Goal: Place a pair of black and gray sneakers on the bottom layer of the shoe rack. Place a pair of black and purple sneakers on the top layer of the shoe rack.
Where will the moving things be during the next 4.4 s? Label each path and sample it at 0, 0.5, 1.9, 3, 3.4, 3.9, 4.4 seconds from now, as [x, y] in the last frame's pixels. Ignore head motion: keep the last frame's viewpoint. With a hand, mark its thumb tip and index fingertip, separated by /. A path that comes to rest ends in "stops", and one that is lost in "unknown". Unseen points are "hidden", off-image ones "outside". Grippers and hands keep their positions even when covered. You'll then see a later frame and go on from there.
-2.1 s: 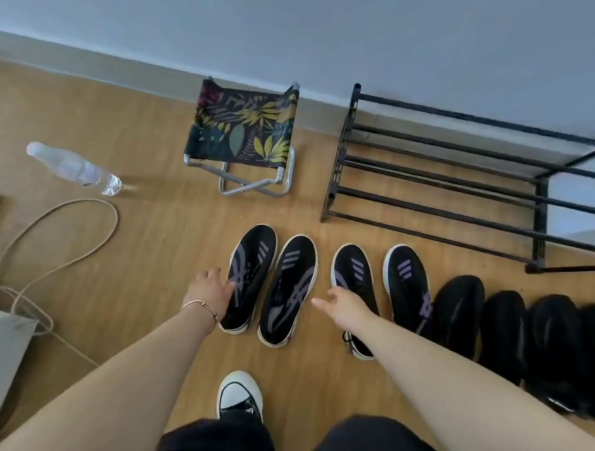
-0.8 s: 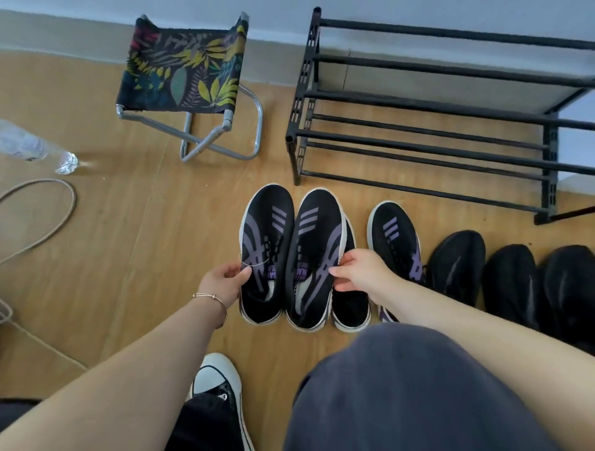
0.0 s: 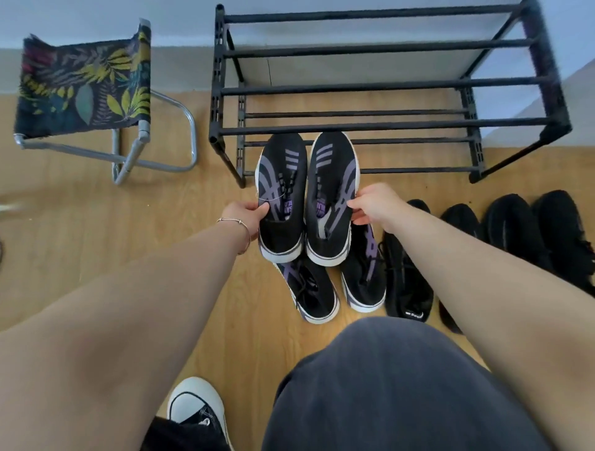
black and gray sneaker (left foot): [282, 197] [282, 197] [274, 131] stops
black and gray sneaker (right foot): [332, 198] [331, 199] [319, 125] [322, 134] stops
black and purple sneaker (left foot): [308, 282] [308, 282] [308, 282] [308, 282] [308, 282] [316, 269] [314, 264]
black and purple sneaker (right foot): [363, 258] [363, 258] [363, 258] [363, 258] [363, 258] [353, 248] [351, 252]
left hand: [267, 203]/[269, 205] [263, 218]/[262, 222] [271, 177]/[257, 174] [292, 204]/[272, 173] [297, 252]/[270, 242] [305, 260]/[285, 269] [298, 259]/[281, 256]
right hand: [348, 204]/[349, 202] [336, 233]/[352, 230] [329, 176]/[334, 166] [325, 200]/[331, 165] [350, 239]/[361, 206] [354, 248]/[371, 235] [364, 253]/[370, 252]

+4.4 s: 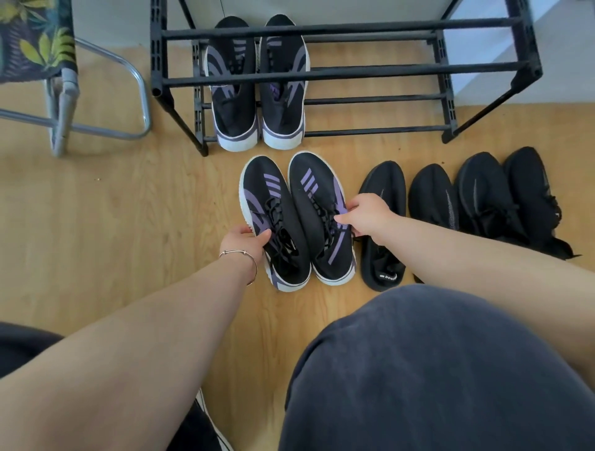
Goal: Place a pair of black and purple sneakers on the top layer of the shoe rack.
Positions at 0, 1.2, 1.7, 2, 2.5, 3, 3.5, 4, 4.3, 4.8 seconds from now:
black and purple sneaker (left foot): [274, 223] [202, 30] [218, 36] [207, 22] [212, 29] outside outside [198, 4] stops
black and purple sneaker (right foot): [323, 218] [296, 55] [298, 53] [294, 44] [293, 40] outside outside stops
left hand: [269, 229]/[251, 227] [195, 56]/[185, 56] [203, 40]/[196, 47] [161, 21]/[189, 71] [241, 131]/[197, 84] [225, 73]/[185, 28] [218, 65]/[177, 25] [220, 39]/outside [289, 53]/outside [389, 116]/[392, 54]
right hand: [337, 218]/[343, 218] [321, 66]/[323, 67] [317, 50]/[324, 54] [317, 29]/[316, 51] [281, 141]/[315, 51] [257, 62]/[281, 5] [266, 66]/outside [269, 55]/outside [339, 70]/outside [462, 137]/[484, 87]

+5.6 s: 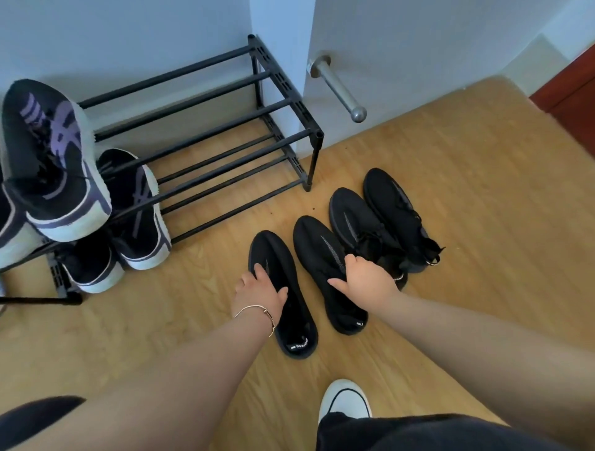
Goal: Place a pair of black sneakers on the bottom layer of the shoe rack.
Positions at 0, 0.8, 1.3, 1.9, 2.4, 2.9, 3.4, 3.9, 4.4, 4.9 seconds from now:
all-black sneaker (left foot): [284, 294] [281, 290] [240, 244] [234, 233] [235, 233] [234, 229] [217, 193] [208, 178] stops
all-black sneaker (right foot): [329, 274] [319, 271] [282, 228] [277, 216] [277, 216] [273, 211] [257, 177] [249, 163] [248, 158] [246, 157]
left hand: [283, 287]/[253, 263] [278, 292]/[262, 296] [234, 245]/[222, 249] [230, 241]/[215, 236] [263, 283]/[236, 277] [258, 269]/[236, 269] [234, 228]/[211, 224] [223, 215]/[201, 208] stops
right hand: [330, 278]/[351, 270] [325, 274]/[337, 275] [289, 228]/[299, 225] [289, 217]/[300, 208] [293, 268]/[300, 245] [292, 257]/[303, 238] [279, 215]/[283, 195] [270, 197]/[274, 182] [272, 201]/[273, 172] [269, 203]/[273, 175]

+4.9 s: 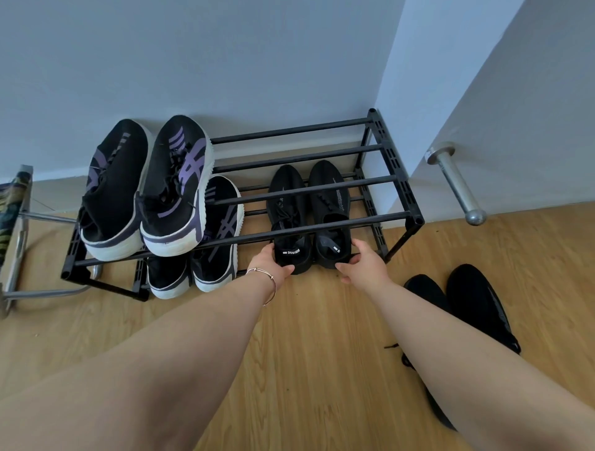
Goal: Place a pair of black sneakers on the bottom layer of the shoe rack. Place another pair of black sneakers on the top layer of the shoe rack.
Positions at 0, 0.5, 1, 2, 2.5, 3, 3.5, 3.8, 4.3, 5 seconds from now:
all-black sneaker (left foot): [434, 344] [434, 344] [434, 344] [434, 344] [434, 344] [434, 344] [442, 349] [440, 355] [427, 338] [387, 314]
all-black sneaker (right foot): [482, 312] [482, 312] [482, 312] [482, 312] [482, 312] [482, 312] [485, 338] [487, 347] [489, 333] [479, 338]
left hand: [291, 268]/[274, 245] [291, 268]/[277, 247] [285, 285]/[274, 245] [372, 304]/[362, 234] [416, 338]/[397, 283] [443, 356]/[400, 329] [449, 349]/[413, 345] [439, 350]/[405, 339] [426, 334]/[388, 314] [379, 313]/[346, 283]
right hand: [339, 265]/[351, 238] [338, 264]/[350, 239] [340, 281]/[350, 250] [447, 324]/[466, 264] [461, 335]/[478, 294] [488, 336]/[514, 319] [488, 343]/[502, 342] [495, 353]/[505, 354] [499, 348]/[513, 346] [491, 358]/[495, 350]

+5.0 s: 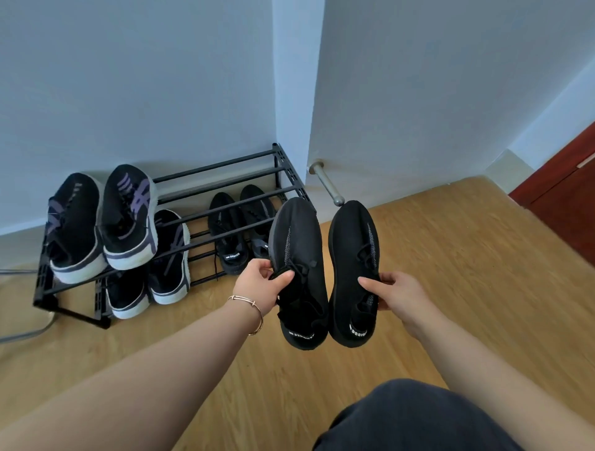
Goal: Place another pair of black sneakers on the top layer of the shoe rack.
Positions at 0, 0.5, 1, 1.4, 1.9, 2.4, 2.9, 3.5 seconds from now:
all-black sneaker (left foot): [298, 273] [272, 261] [221, 216] [219, 221] [217, 210] [213, 208] [215, 193] [214, 190]
all-black sneaker (right foot): [354, 273] [322, 255] [263, 201] [260, 205] [260, 195] [257, 187] [255, 177] [253, 175]
left hand: [291, 271]/[270, 261] [261, 258]/[247, 253] [211, 210]/[196, 212] [207, 209]/[187, 213] [233, 223]/[218, 232] [230, 224]/[203, 227] [237, 227]/[197, 206] [233, 224]/[194, 203]
right hand: [358, 280]/[366, 279] [327, 261]/[339, 260] [263, 203]/[276, 211] [261, 204]/[275, 213] [253, 195]/[277, 205] [245, 213]/[266, 202] [259, 211]/[266, 186] [257, 209]/[261, 187]

